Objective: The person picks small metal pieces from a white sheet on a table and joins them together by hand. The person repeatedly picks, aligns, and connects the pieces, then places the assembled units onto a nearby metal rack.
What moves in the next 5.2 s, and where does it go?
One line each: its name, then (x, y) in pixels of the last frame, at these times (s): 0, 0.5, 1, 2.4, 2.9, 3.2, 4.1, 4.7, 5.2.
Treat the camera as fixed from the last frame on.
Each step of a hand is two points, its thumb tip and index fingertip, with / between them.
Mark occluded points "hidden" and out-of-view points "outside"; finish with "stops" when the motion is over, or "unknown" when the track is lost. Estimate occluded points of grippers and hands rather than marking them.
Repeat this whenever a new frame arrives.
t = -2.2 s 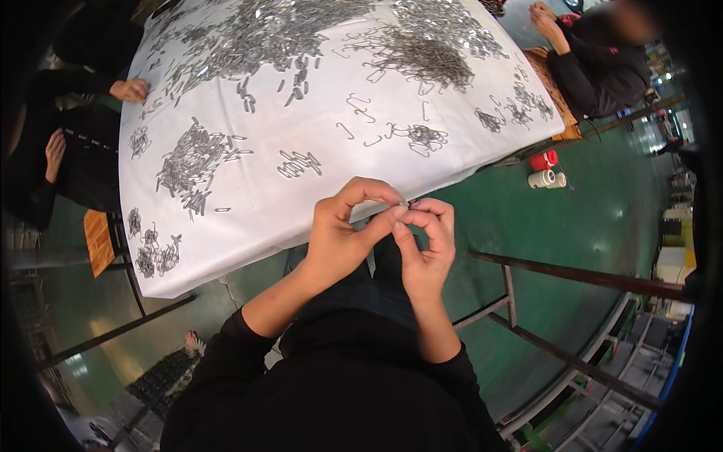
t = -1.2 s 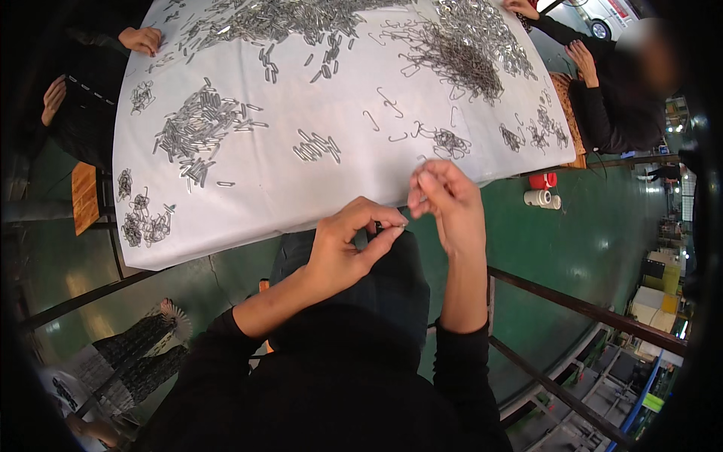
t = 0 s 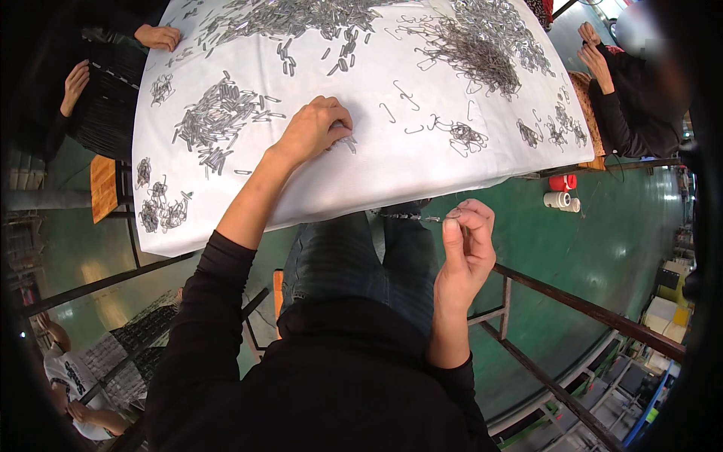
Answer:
chain of metal hooks and clips: (416, 217) (421, 217) (417, 218) (430, 212) (440, 218) (470, 229) (593, 395) hidden hidden
bent wire hook: (470, 110) (470, 110) (470, 110) (448, 104) (475, 213) (502, 228) hidden hidden hidden
left hand: (345, 133)/(345, 127) (340, 134)/(343, 127) (355, 129)/(359, 119) (423, 220)/(429, 208) (438, 227)/(450, 207) (464, 235)/(476, 200) (485, 159)/(501, 131) (482, 157)/(496, 134) (476, 168)/(491, 147)
right hand: (444, 222)/(451, 216) (436, 220)/(445, 216) (434, 218)/(442, 214) (447, 106)/(449, 113) (470, 224)/(470, 218) (491, 234)/(495, 227) unknown

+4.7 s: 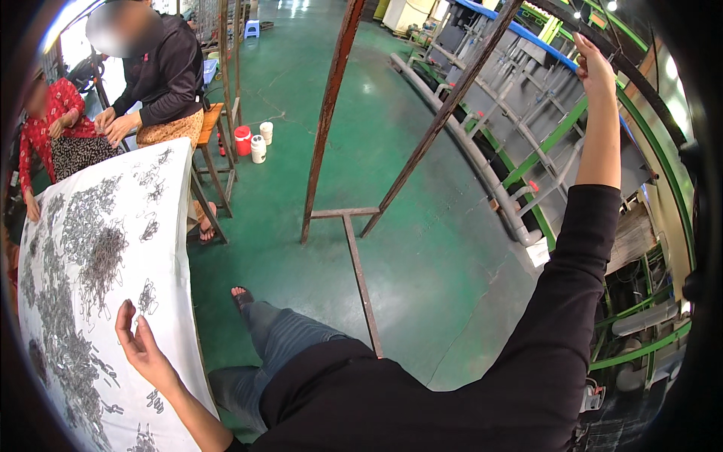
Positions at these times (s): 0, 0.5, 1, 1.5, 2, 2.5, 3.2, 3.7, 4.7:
chain of metal hooks and clips: hidden hidden hidden hidden (466, 214) (448, 218) (451, 215) (430, 211) (146, 382)
left hand: (138, 320)/(124, 303) (150, 317)/(137, 302) (153, 318)/(141, 303) (146, 320)/(135, 306) (148, 318)/(140, 305) (153, 321)/(144, 308) (158, 323)/(149, 309) (184, 367)/(172, 361) (129, 380)/(124, 377)
right hand: (573, 34)/(573, 33) (610, 46)/(608, 44) (610, 43)/(610, 47) (543, 166)/(540, 170) (453, 220)/(460, 220) (447, 216)/(451, 217) (450, 215)/(452, 217) (438, 204)/(438, 202) (146, 375)/(142, 371)

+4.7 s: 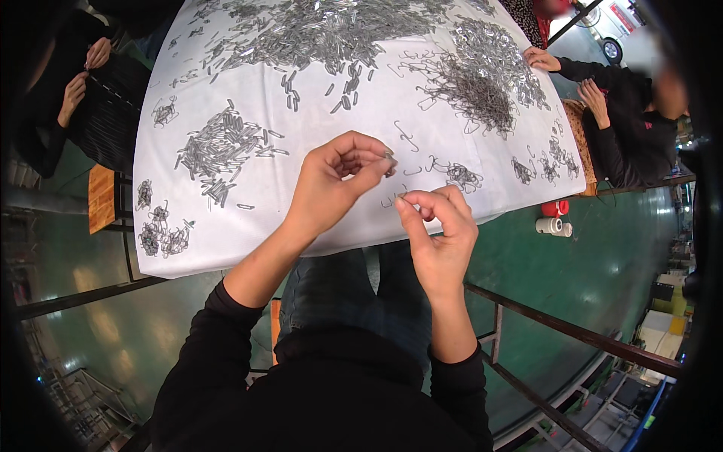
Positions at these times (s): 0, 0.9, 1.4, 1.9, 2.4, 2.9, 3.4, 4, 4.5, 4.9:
chain of metal hooks and clips: (391, 201) (340, 141) (380, 165) (420, 214) (434, 275) (410, 274) (426, 259) (412, 269) (400, 263) (411, 272)
bent wire hook: hidden (381, 146) (398, 164) (465, 208) (455, 278) hidden hidden hidden hidden hidden
bent wire hook: hidden hidden hidden hidden hidden hidden hidden (394, 123) (435, 257) (433, 268)
flat oval metal clip: (391, 162) (340, 140) (380, 165) hidden hidden hidden hidden hidden hidden hidden
left hand: (383, 166)/(384, 155) (335, 149)/(334, 142) (371, 173)/(371, 152) (336, 141)/(337, 127) (333, 167)/(337, 161) (423, 262)/(427, 255) (417, 270)/(424, 260) (406, 273)/(413, 266) (398, 268)/(404, 256) (408, 275)/(414, 255)
right hand: (402, 204)/(409, 200) (384, 148)/(390, 141) (398, 161)/(398, 159) (448, 217)/(459, 207) (446, 280)/(454, 275) (417, 278)/(424, 272) (413, 269)/(421, 262) (395, 125)/(400, 123) (434, 264)/(432, 259) (425, 275)/(430, 269)

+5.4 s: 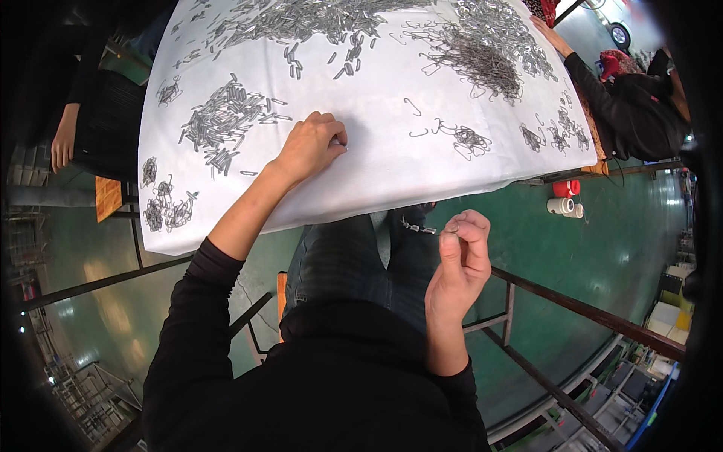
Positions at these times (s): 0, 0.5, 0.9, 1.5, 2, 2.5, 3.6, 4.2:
chain of metal hooks and clips: (421, 228) (412, 225) (432, 213) (413, 217) hidden hidden hidden (426, 228)
flat oval metal clip: hidden (410, 177) (437, 204) hidden hidden hidden hidden hidden
left hand: (340, 148)/(338, 140) (406, 180)/(410, 169) (425, 213)/(432, 200) (412, 220)/(416, 212) (403, 212)/(406, 204) (404, 220)/(409, 210) (410, 222)/(412, 216) (416, 232)/(421, 221)
right hand: (439, 234)/(448, 229) (417, 229)/(426, 228) (418, 224)/(428, 218) (418, 115)/(425, 112) (493, 92)/(495, 85) (398, 88)/(394, 64) (400, 97)/(401, 97) (443, 223)/(442, 218)

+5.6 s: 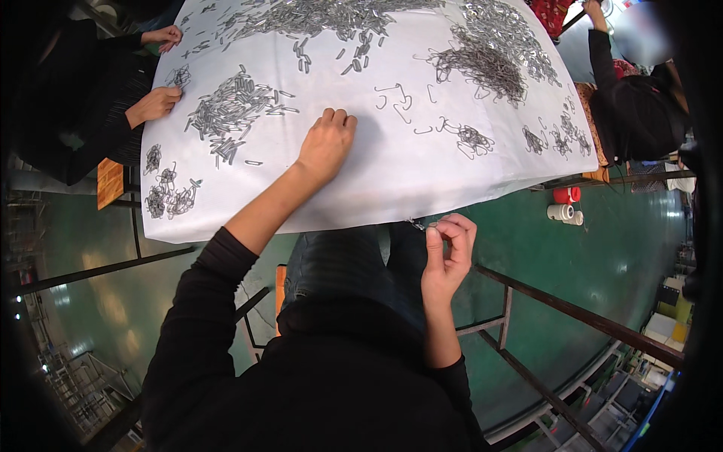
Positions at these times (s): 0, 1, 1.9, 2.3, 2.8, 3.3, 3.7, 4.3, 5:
chain of metal hooks and clips: (419, 225) (420, 221) (391, 212) (409, 222) (414, 224) (400, 228) (409, 216) stops
bent wire hook: (402, 113) (402, 113) (390, 121) (417, 234) (426, 225) hidden hidden hidden hidden
bent wire hook: (432, 94) (432, 94) (432, 94) (432, 94) hidden hidden hidden (432, 95) (416, 222)
flat oval metal clip: hidden hidden hidden hidden hidden (353, 147) (412, 201) hidden hidden
left hand: (339, 135)/(345, 127) (417, 213)/(419, 205) (404, 216)/(405, 201) (401, 227)/(401, 208) (391, 208)/(392, 192) (346, 156)/(347, 150) (405, 206)/(404, 199) (405, 227)/(406, 217) (404, 229)/(405, 218)
right hand: (429, 229)/(434, 227) (419, 225)/(424, 223) (394, 127)/(401, 128) (427, 226)/(426, 224) (424, 225)/(429, 223) (414, 232)/(419, 230) (408, 221)/(415, 217) (437, 110)/(442, 110) (428, 222)/(427, 219)

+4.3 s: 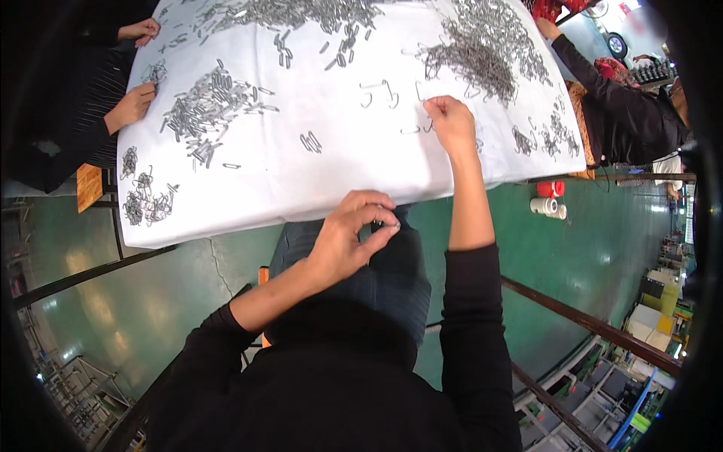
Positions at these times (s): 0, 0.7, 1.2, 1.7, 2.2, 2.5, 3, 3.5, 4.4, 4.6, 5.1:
chain of metal hooks and clips: (391, 225) (395, 228) (403, 234) (392, 231) (388, 221) (405, 217) (399, 223) (393, 222) (387, 226) (385, 230) (382, 222)
bent wire hook: (420, 93) (405, 236) (415, 237) hidden hidden hidden hidden hidden hidden hidden hidden
bent wire hook: hidden hidden hidden hidden hidden hidden (398, 104) (399, 114) (424, 225) (418, 226) hidden
flat oval metal clip: hidden hidden hidden hidden (387, 179) (408, 203) hidden hidden hidden hidden hidden
left hand: (391, 233)/(391, 223) (390, 235)/(390, 224) (389, 233)/(392, 221) (307, 138)/(310, 133) (377, 184)/(378, 179) (402, 212)/(402, 204) (396, 229)/(398, 220) (390, 229)/(391, 219) (348, 179)/(348, 170) (309, 150)/(310, 142) (364, 169)/(362, 163)
right hand: (424, 108)/(429, 108) (415, 229)/(413, 226) (412, 234)/(417, 231) (408, 236)/(415, 231) (398, 224)/(404, 221) (401, 222)/(407, 219) (407, 109)/(408, 108) (397, 119)/(401, 119) (415, 229)/(423, 225) (408, 231)/(416, 227) (392, 224)/(399, 220)

